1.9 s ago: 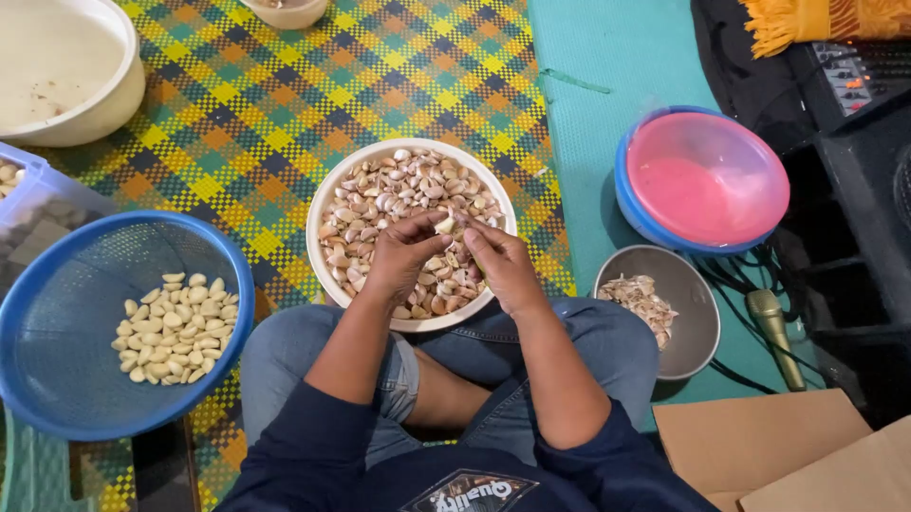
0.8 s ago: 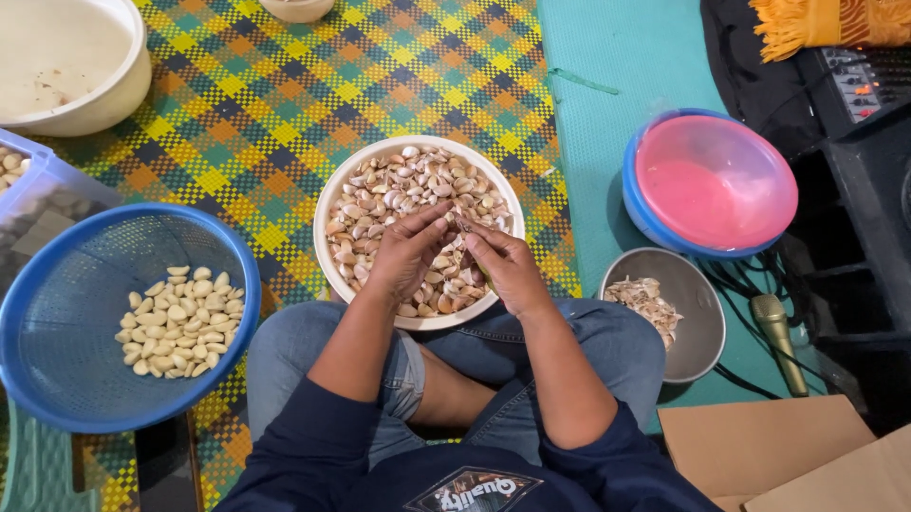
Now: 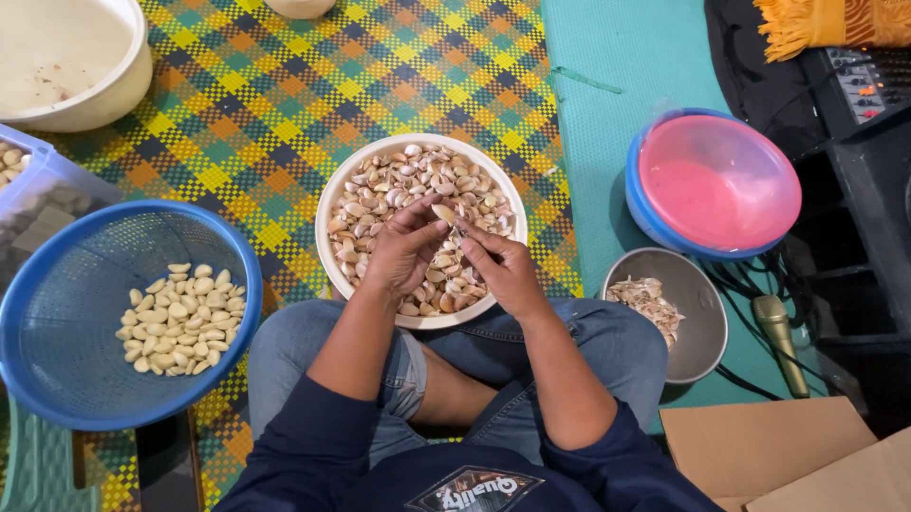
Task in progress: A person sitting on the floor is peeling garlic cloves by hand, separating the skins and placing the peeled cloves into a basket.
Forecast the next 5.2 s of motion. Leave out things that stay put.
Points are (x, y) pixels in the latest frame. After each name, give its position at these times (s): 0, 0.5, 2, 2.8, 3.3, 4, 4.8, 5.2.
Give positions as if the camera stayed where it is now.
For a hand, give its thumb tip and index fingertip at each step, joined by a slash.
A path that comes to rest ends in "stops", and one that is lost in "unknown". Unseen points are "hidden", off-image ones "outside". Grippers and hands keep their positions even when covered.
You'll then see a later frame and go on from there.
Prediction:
garlic clove: (443, 213) (444, 215) (443, 224) (446, 224) (441, 218) (420, 206) (449, 223) (451, 223)
small green-handled knife: (468, 236) (472, 238) (470, 241) (471, 239) (474, 239) (500, 248) (477, 239) (479, 240)
left hand: (445, 226)/(436, 198) (445, 224)/(438, 199) (441, 232)/(445, 209) (456, 238)/(452, 205) (442, 221)/(446, 208) (418, 210)/(420, 200) (447, 226)/(448, 214) (451, 228)/(449, 215)
right hand: (463, 242)/(460, 220) (468, 238)/(465, 217) (463, 240)/(461, 225) (464, 239)/(461, 224) (468, 237)/(465, 225) (494, 231)/(492, 217) (467, 234)/(468, 214) (470, 235)/(469, 217)

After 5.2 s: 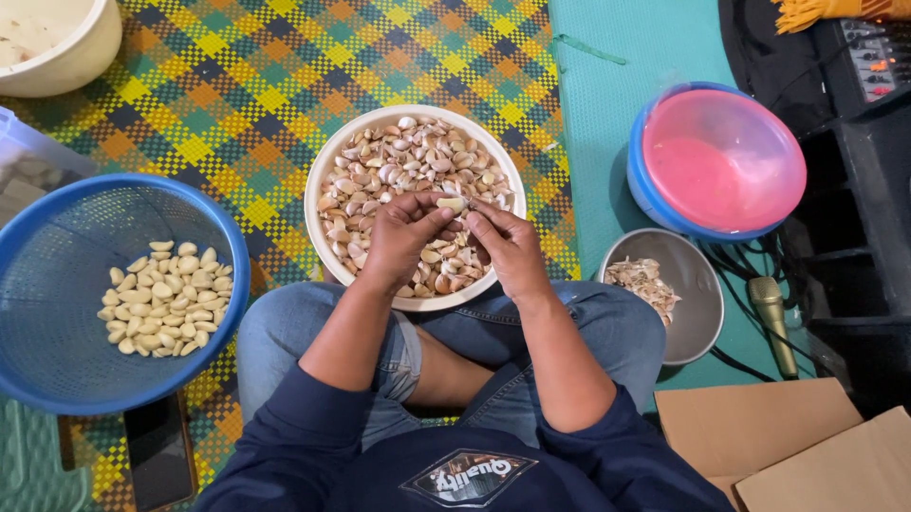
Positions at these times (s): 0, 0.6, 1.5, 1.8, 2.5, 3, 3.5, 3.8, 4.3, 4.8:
small green-handled knife: (480, 223) (487, 244) (693, 217) (617, 253) (557, 212) (551, 194) (485, 222) stops
metal bowl of garlic skins: (660, 296) (660, 296) (660, 296) (660, 301) (606, 242) (585, 225) (578, 218) stops
right hand: (471, 217)/(469, 199) (475, 214)/(471, 196) (691, 209)/(696, 218) (624, 240)/(635, 236) (548, 221)/(546, 209) (525, 193)/(539, 176) (482, 223)/(472, 203) (477, 225)/(468, 204) stops

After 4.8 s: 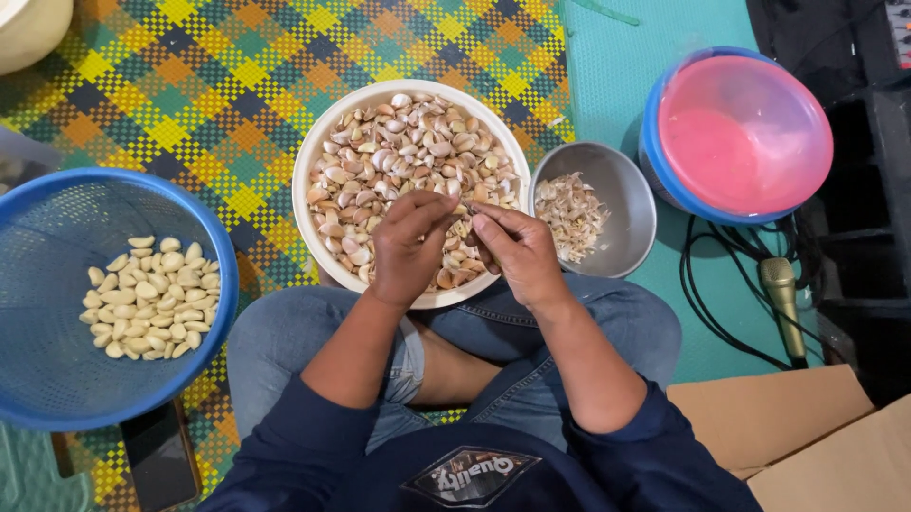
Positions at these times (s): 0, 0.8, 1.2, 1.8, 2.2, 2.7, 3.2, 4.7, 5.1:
small green-handled knife: (485, 223) (484, 226) (479, 237) (477, 240) (476, 240) (473, 235) (475, 233) (481, 236) (483, 236)
right hand: (479, 219)/(472, 202) (473, 226)/(467, 200) (465, 240)/(464, 210) (464, 243)/(462, 217) (463, 242)/(461, 216) stops

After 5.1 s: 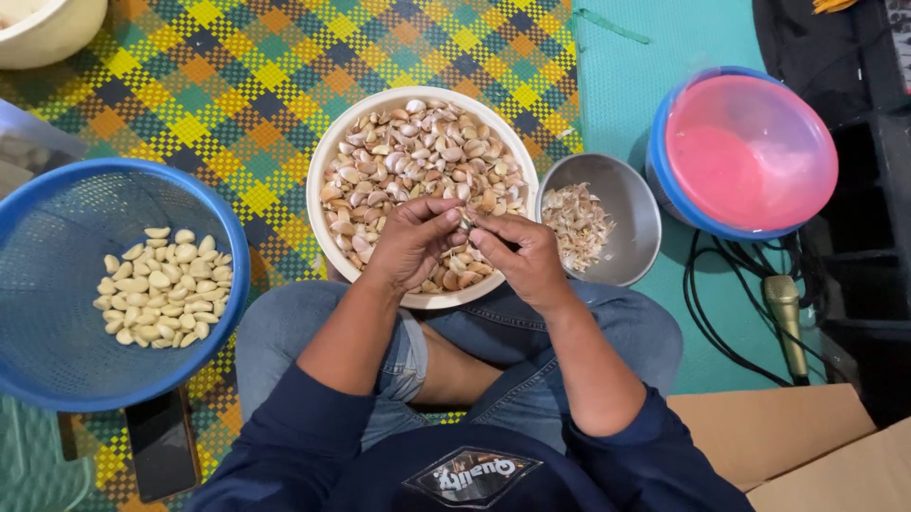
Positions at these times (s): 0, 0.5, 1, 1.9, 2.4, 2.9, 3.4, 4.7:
garlic clove: (464, 219) (467, 224) (468, 227) (470, 228) (470, 221) (468, 224) (465, 216) (461, 198)
small green-handled knife: (490, 236) (496, 231) (498, 238) (499, 236) (503, 256) (501, 255) (502, 251) (491, 228)
left hand: (456, 213)/(460, 203) (460, 219)/(462, 208) (459, 222)/(462, 210) (463, 225)/(462, 213) (465, 221)/(465, 199) (465, 223)/(462, 207) (465, 228)/(462, 191) (461, 213)/(452, 182)
right hand: (471, 234)/(472, 215) (478, 230)/(477, 216) (476, 239)/(475, 216) (479, 232)/(478, 219) (485, 221)/(484, 219) (485, 220)/(481, 214) (487, 218)/(485, 213) (467, 226)/(472, 201)

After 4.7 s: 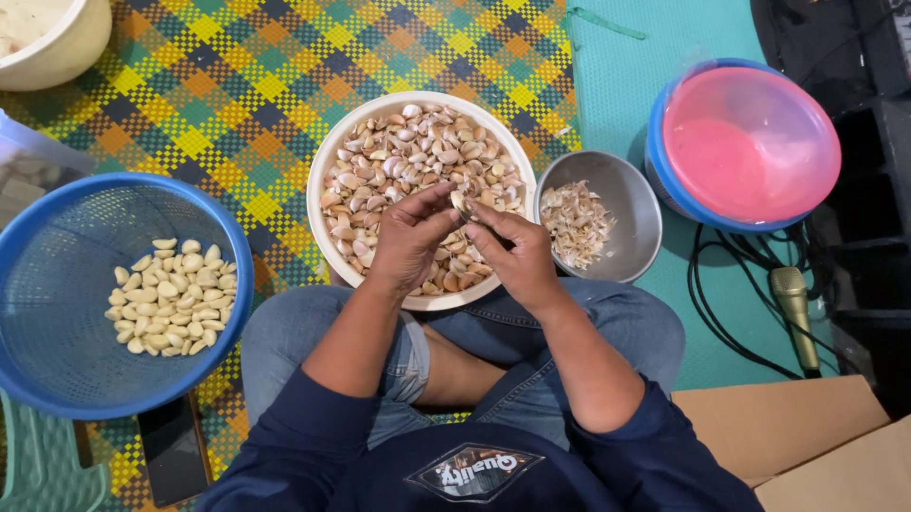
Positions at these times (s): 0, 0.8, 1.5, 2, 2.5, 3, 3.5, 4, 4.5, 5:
small green-handled knife: (485, 229) (487, 224) (511, 219) (498, 228) (516, 214) (493, 228) (482, 227) (488, 222) (481, 229) (491, 224)
right hand: (462, 228)/(466, 202) (475, 221)/(470, 205) (492, 215)/(494, 191) (473, 222)/(472, 201) (499, 206)/(498, 189) (468, 225)/(470, 200) (467, 224)/(463, 202) (475, 220)/(472, 202) (465, 225)/(463, 204) (476, 219)/(475, 204)

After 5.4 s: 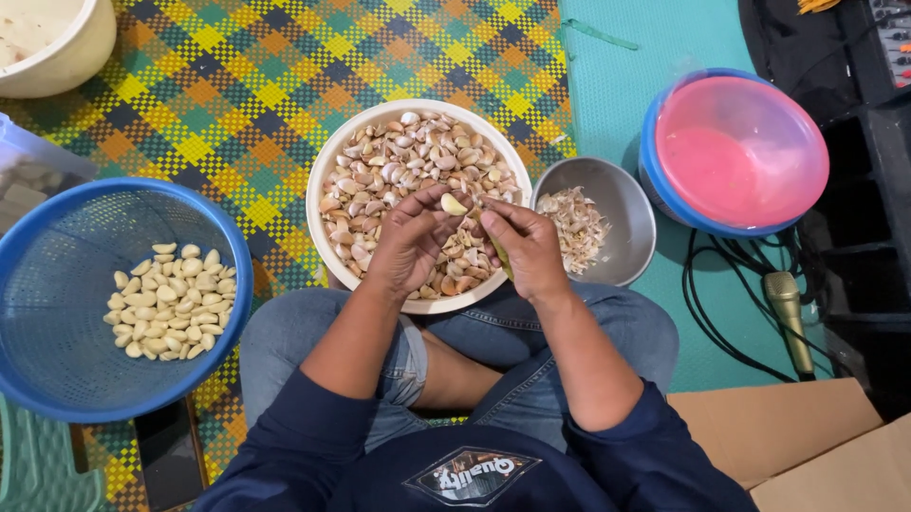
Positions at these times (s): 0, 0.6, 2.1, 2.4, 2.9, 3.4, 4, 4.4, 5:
small green-handled knife: (497, 246) (485, 224) (558, 198) (651, 187) (664, 189) (568, 203) (495, 233) stops
left hand: (443, 213)/(442, 189) (442, 214)/(437, 193) (455, 221)/(454, 190) (449, 217)/(445, 189) (449, 218)/(446, 192) (452, 217)/(446, 195) (456, 219)/(455, 205) stops
right hand: (486, 216)/(484, 200) (474, 225)/(474, 204) (542, 190)/(543, 172) (643, 180)/(639, 176) (653, 192)/(661, 192) (556, 193)/(552, 169) (482, 235)/(476, 211) (482, 232)/(479, 209) (481, 232)/(478, 204)

